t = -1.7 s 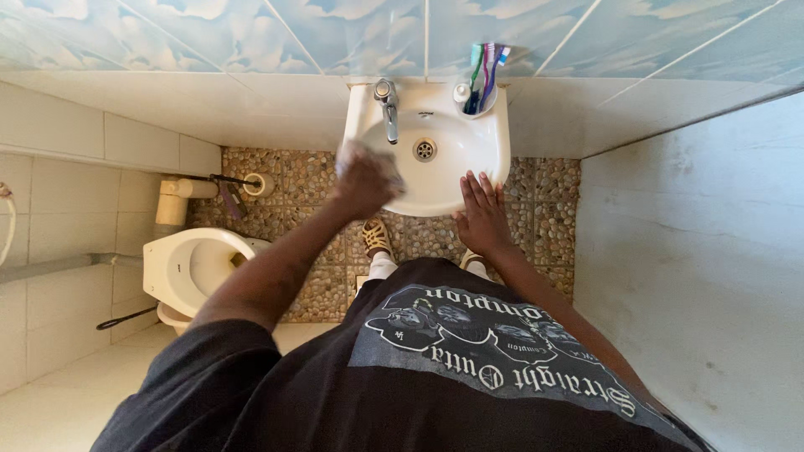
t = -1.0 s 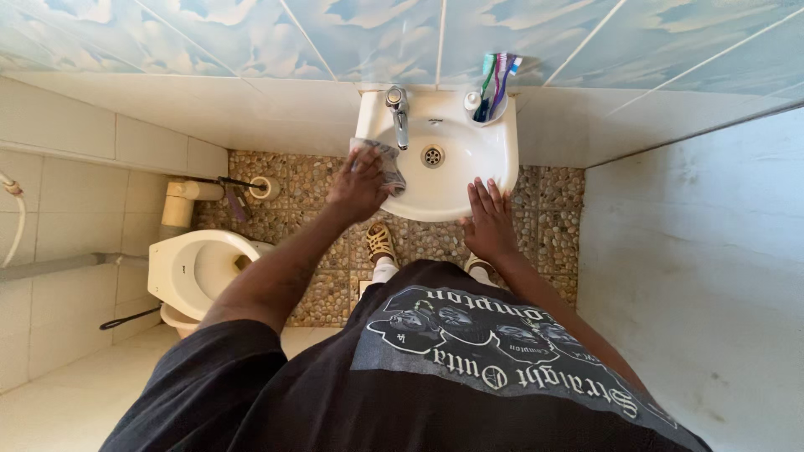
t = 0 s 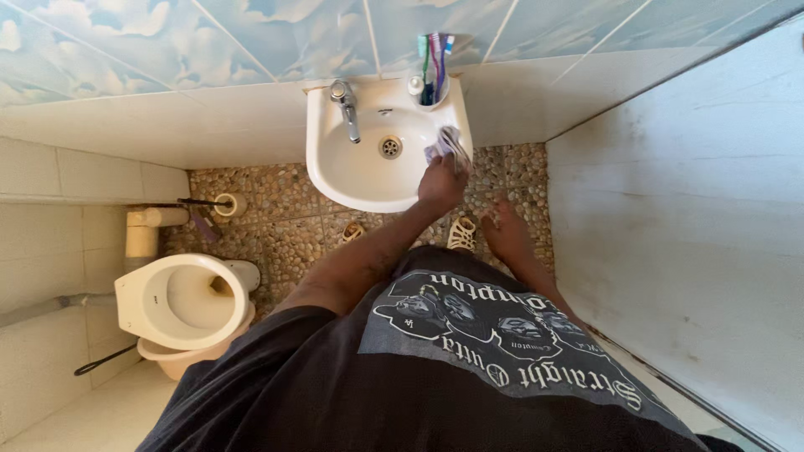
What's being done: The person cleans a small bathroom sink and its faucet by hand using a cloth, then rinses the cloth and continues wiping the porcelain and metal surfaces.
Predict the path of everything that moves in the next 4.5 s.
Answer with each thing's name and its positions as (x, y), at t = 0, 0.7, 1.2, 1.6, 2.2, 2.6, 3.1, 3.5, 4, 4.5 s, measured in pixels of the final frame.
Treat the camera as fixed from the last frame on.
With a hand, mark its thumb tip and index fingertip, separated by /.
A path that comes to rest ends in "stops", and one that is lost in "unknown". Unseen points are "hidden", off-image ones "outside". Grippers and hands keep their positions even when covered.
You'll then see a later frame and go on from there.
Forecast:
grey cloth with purple pattern: (448, 148) (439, 157) (355, 166) (389, 178) (412, 146) (358, 158) (395, 174) (363, 150) (377, 180) (399, 181)
left hand: (463, 175)/(451, 162) (463, 179)/(442, 153) (370, 183)/(365, 176) (399, 192)/(391, 195) (433, 171)/(422, 148) (372, 171)/(371, 172) (422, 186)/(419, 191) (391, 162)/(373, 136) (416, 187)/(419, 175) (436, 181)/(433, 169)
right hand: (484, 215)/(501, 192) (489, 217)/(500, 194) (473, 206)/(486, 183) (434, 197)/(441, 168) (437, 202)/(442, 166) (441, 208)/(444, 168) stops

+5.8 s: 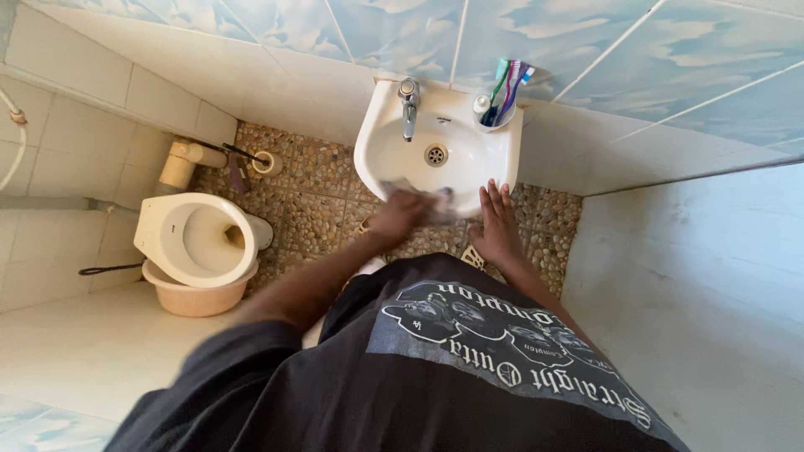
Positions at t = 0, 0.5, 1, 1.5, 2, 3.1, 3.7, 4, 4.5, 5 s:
grey cloth with purple pattern: (421, 201) (414, 199) (385, 144) (390, 151) (426, 191) (397, 168) (459, 171) (401, 170) (460, 190) (435, 150)
left hand: (414, 215)/(440, 202) (420, 220)/(427, 205) (407, 166)/(406, 152) (408, 187)/(409, 172) (446, 215)/(453, 207) (422, 194)/(413, 178) (482, 193)/(481, 180) (427, 203)/(433, 189) (467, 204)/(471, 198) (449, 173)/(441, 156)

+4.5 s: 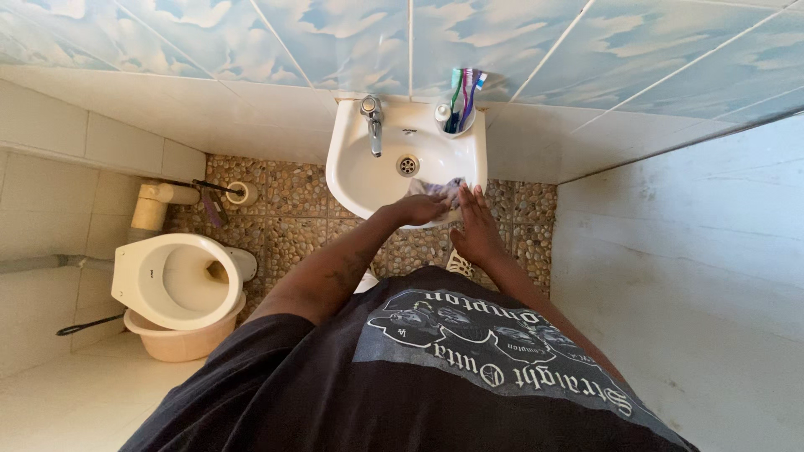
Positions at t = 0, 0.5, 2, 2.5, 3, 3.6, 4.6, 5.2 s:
grey cloth with purple pattern: (436, 195) (406, 159) (417, 200) (417, 188) (441, 187) (433, 172) (417, 185) (424, 180)
left hand: (445, 208)/(449, 200) (422, 179)/(413, 164) (382, 165)/(421, 179) (400, 174)/(415, 192) (420, 189)/(428, 175) (366, 132)/(381, 137) (411, 138)/(414, 138) (397, 146)/(397, 146)
right hand: (453, 231)/(463, 188) (457, 229)/(464, 187) (443, 192)/(432, 187) (441, 186)/(448, 164) (460, 176)/(450, 165) (503, 163)/(504, 142) (440, 186)/(437, 182) (485, 160)/(481, 159)

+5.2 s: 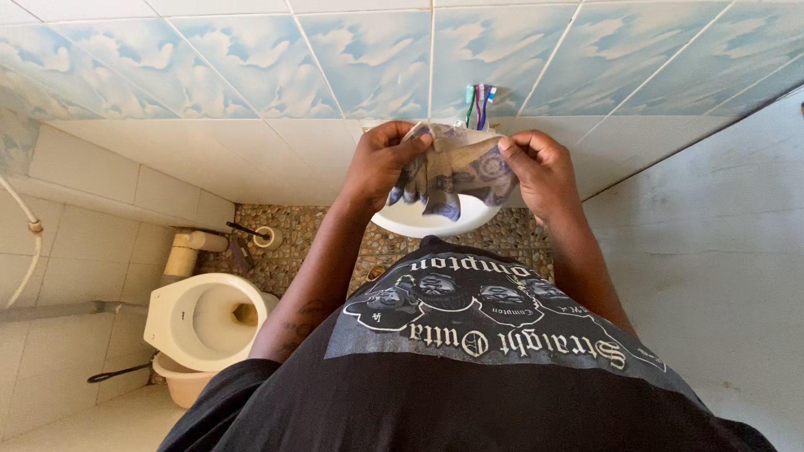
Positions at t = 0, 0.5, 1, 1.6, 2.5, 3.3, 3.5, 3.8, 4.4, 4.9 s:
grey cloth with purple pattern: (450, 168) (432, 188) (428, 202) (428, 189) (429, 193) (420, 184) (418, 184) (417, 178) (406, 155) (403, 165)
left hand: (426, 137)/(426, 139) (439, 162)/(447, 147) (436, 172)/(433, 164) (417, 164)/(414, 161) (435, 166)/(430, 164) (415, 148)/(418, 134) (408, 144)/(415, 132) (412, 138)/(419, 126) (387, 108)/(392, 92) (327, 123)/(331, 108)
right hand: (502, 148)/(498, 148) (443, 185)/(454, 133) (452, 181)/(447, 165) (458, 174)/(450, 171) (447, 163)/(438, 160) (432, 179)/(442, 154) (435, 174)/(439, 165) (425, 192)/(432, 175) (427, 201)/(428, 191) (474, 169)/(474, 166)

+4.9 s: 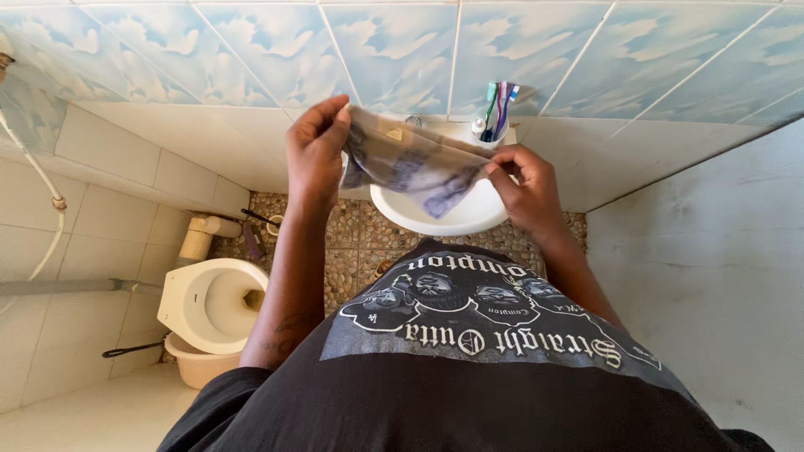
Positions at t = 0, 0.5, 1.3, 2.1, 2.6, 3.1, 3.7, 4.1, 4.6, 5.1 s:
grey cloth with purple pattern: (417, 161) (414, 163) (430, 164) (454, 189) (446, 173) (453, 174) (464, 192) (491, 175) (454, 184) (460, 189)
left hand: (343, 115)/(348, 100) (344, 119)/(347, 103) (349, 124)/(347, 112) (465, 168)/(457, 146) (442, 159)/(436, 132) (424, 153)/(423, 135) (480, 176)/(471, 171) (464, 133)/(467, 142) (402, 148)/(393, 156) (426, 147)/(421, 148)
right hand: (490, 168)/(490, 166) (493, 165)/(495, 160) (510, 158)/(515, 143) (483, 158)/(482, 135) (470, 182)/(485, 133) (477, 162)/(479, 148) (503, 145)/(495, 133) (482, 161)/(464, 147) (519, 155)/(473, 157) (509, 152)/(469, 154)

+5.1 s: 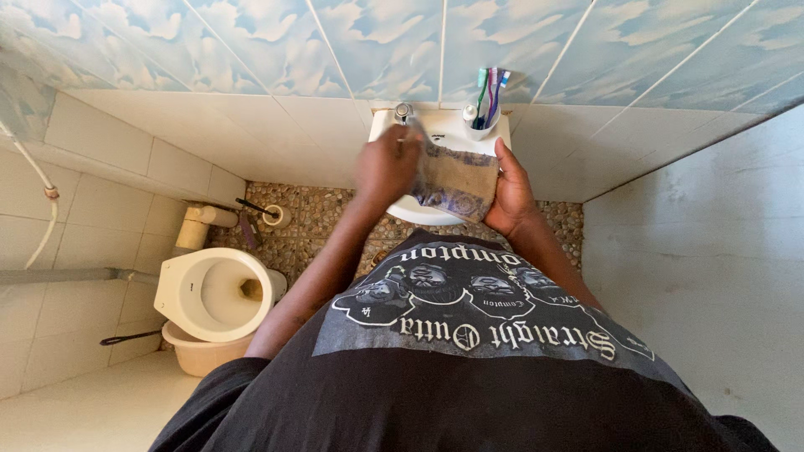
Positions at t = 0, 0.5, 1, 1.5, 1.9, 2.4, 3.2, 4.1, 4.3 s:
grey cloth with purple pattern: (454, 178) (470, 171) (475, 178) (486, 185) (483, 190) (452, 203) (417, 199) (480, 211) (481, 204)
left hand: (417, 135)/(413, 137) (487, 195)/(479, 175) (454, 188)/(452, 188) (447, 191)/(456, 201) (451, 203)/(452, 201) (438, 216)/(433, 221) (380, 188)/(375, 189) (445, 207)/(436, 212) (433, 212)/(425, 221)
right hand: (503, 141)/(463, 142) (501, 141)/(462, 146) (506, 152)/(480, 148) (522, 156)/(498, 148) (514, 162)/(491, 157) (467, 179)/(459, 175) (452, 185)/(427, 175) (511, 188)/(482, 189) (515, 179)/(489, 180)

